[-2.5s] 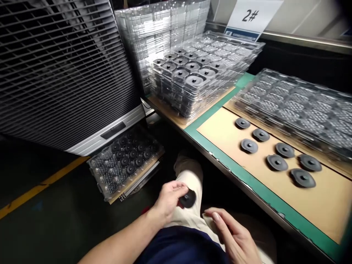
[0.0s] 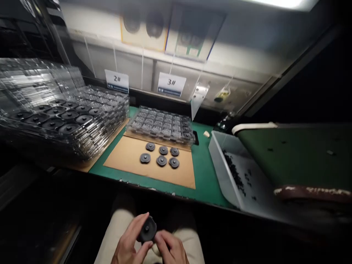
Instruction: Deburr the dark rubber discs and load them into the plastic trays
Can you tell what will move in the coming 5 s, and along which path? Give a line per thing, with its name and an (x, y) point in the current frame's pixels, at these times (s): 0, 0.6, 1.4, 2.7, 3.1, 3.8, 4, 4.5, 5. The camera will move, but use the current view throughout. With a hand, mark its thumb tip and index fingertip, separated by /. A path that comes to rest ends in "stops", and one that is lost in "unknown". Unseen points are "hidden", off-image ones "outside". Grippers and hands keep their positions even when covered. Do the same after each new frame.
dark rubber disc: (147, 229) (142, 236) (141, 241) (141, 245) (141, 246) outside (137, 248) (133, 261) (132, 239)
cream deburring block: hidden (151, 252) (157, 241) (158, 250) (154, 239) (141, 253) (144, 238) (139, 249) (144, 246)
left hand: (146, 235)/(149, 214) (136, 244)/(136, 217) (131, 246)/(135, 218) (129, 233)/(136, 221) (130, 240)/(136, 222) (134, 244)/(144, 252) (129, 235)/(138, 227) (131, 243)/(140, 244) (129, 244)/(128, 216)
right hand: (155, 234)/(153, 247) (150, 231)/(146, 248) (159, 245)/(159, 254) (156, 248)/(162, 262) (153, 247)/(154, 257) (147, 256)/(142, 251) (146, 244)/(146, 243) (143, 249)/(140, 247) (142, 242)/(153, 256)

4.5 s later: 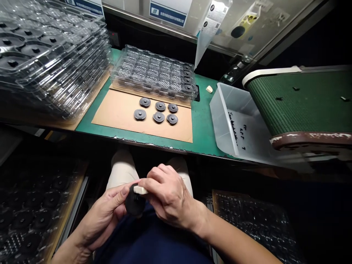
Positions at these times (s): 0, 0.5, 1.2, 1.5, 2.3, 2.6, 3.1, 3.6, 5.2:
dark rubber disc: (135, 200) (134, 183) (129, 189) (137, 194) (140, 184) (132, 189) (140, 190) (138, 190) (84, 193)
cream deburring block: (141, 190) (146, 188) (143, 179) (139, 177) (154, 194) (154, 198) (154, 205) (152, 206) hidden
left hand: (132, 186)/(142, 187) (130, 187)/(127, 166) (126, 195)/(124, 170) (131, 198)/(132, 174) (139, 184)/(139, 164) (143, 184)/(139, 175) (123, 173)/(127, 177) (127, 182)/(132, 188) (76, 194)/(78, 191)
right hand: (145, 190)/(142, 189) (143, 185)/(154, 194) (141, 182)/(148, 186) (143, 181)/(136, 172) (151, 181)/(151, 191) (139, 194)/(149, 208) (149, 185)/(151, 200) (146, 186)/(147, 202) unknown

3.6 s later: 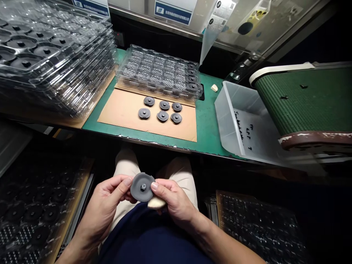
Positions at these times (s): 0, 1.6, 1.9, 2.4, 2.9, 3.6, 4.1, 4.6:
dark rubber disc: (143, 187) (90, 189) outside hidden hidden hidden hidden hidden
dark rubber disc: (144, 114) (144, 114) (144, 114) (144, 114) (144, 114) (146, 143) (148, 174) (139, 178)
cream deburring block: (157, 202) hidden hidden (180, 131) (178, 130) hidden hidden (176, 170)
left hand: (132, 179)/(137, 185) (83, 189)/(84, 187) (2, 233)/outside (33, 214)/(30, 216) (138, 118)/(136, 112) unknown

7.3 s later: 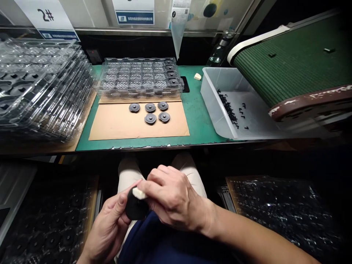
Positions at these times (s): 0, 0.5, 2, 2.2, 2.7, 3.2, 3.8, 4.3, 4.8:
dark rubber disc: (136, 204) (136, 204) (133, 211) (131, 189) (122, 190) (133, 199) (134, 194) (133, 192) (141, 185)
cream deburring block: (140, 194) (140, 193) (130, 206) (144, 188) (137, 182) (130, 183) (138, 197) (145, 208) (153, 200)
left hand: (126, 191)/(137, 182) (127, 192)/(138, 186) (127, 189)/(140, 191) (123, 189)/(126, 176) (122, 199)/(111, 177) (123, 202)/(125, 179) (131, 182)/(133, 173) (142, 188)/(134, 174) (130, 179)/(134, 181)
right hand: (147, 194)/(146, 195) (144, 195)/(143, 196) (136, 204)/(132, 199) (140, 189)/(150, 195) (137, 186)/(147, 192) (136, 186)/(132, 178) (140, 193)/(155, 203) (140, 192)/(150, 206) (147, 184)/(158, 196)

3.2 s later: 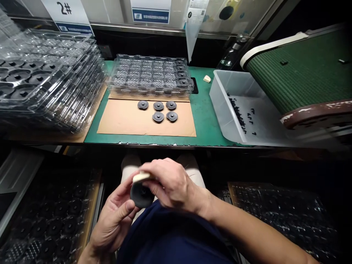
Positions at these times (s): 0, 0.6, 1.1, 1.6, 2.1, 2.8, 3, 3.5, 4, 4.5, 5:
dark rubber disc: (142, 193) (143, 188) (142, 186) (149, 180) (143, 179) (38, 91) (33, 46) (59, 53) hidden hidden hidden
dark rubber disc: (143, 106) (143, 106) (143, 106) (143, 106) (143, 106) (143, 106) (143, 106) (143, 106) (145, 105) (146, 137) (151, 185)
cream deburring block: (142, 177) (148, 191) (154, 203) (161, 196) (158, 186) (193, 130) (193, 130) (192, 128) (192, 128) (194, 127) (158, 175)
left hand: (133, 195)/(134, 173) (141, 176)/(142, 168) (151, 183)/(143, 169) (138, 173)/(141, 176) (137, 175)/(138, 173) (25, 86)/(21, 85) (24, 39)/(18, 38) (61, 41)/(54, 43) (150, 105)/(149, 100) (150, 123)/(149, 131) (150, 177)/(152, 180)
right hand: (147, 180)/(144, 173) (151, 188)/(163, 199) (150, 187)/(158, 201) (156, 180)/(165, 193) (154, 175)/(155, 179) (195, 128)/(194, 124) (194, 128)/(195, 124) (195, 127)/(195, 123) (197, 127)/(194, 123) (199, 127)/(193, 123) (155, 190)/(156, 186)

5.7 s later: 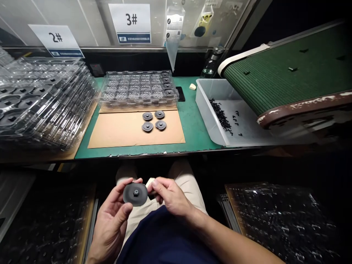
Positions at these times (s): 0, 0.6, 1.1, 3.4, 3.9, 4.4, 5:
dark rubber disc: (135, 194) (133, 197) (132, 199) (140, 202) (138, 209) (138, 206) (136, 203)
cream deburring block: (151, 183) (151, 186) (149, 188) (153, 191) (143, 198) (142, 194) (140, 190)
left hand: (131, 197)/(130, 180) (132, 203)/(125, 179) (124, 202)/(124, 180) (126, 194)/(135, 185) (132, 193)/(142, 191) (129, 192)/(139, 186) (128, 189)/(137, 186)
right hand: (150, 183)/(148, 192) (157, 193)/(148, 194) (154, 194)/(149, 195) (157, 199)/(158, 200) (149, 201)/(145, 201) (147, 198)/(142, 197) (146, 191)/(142, 192)

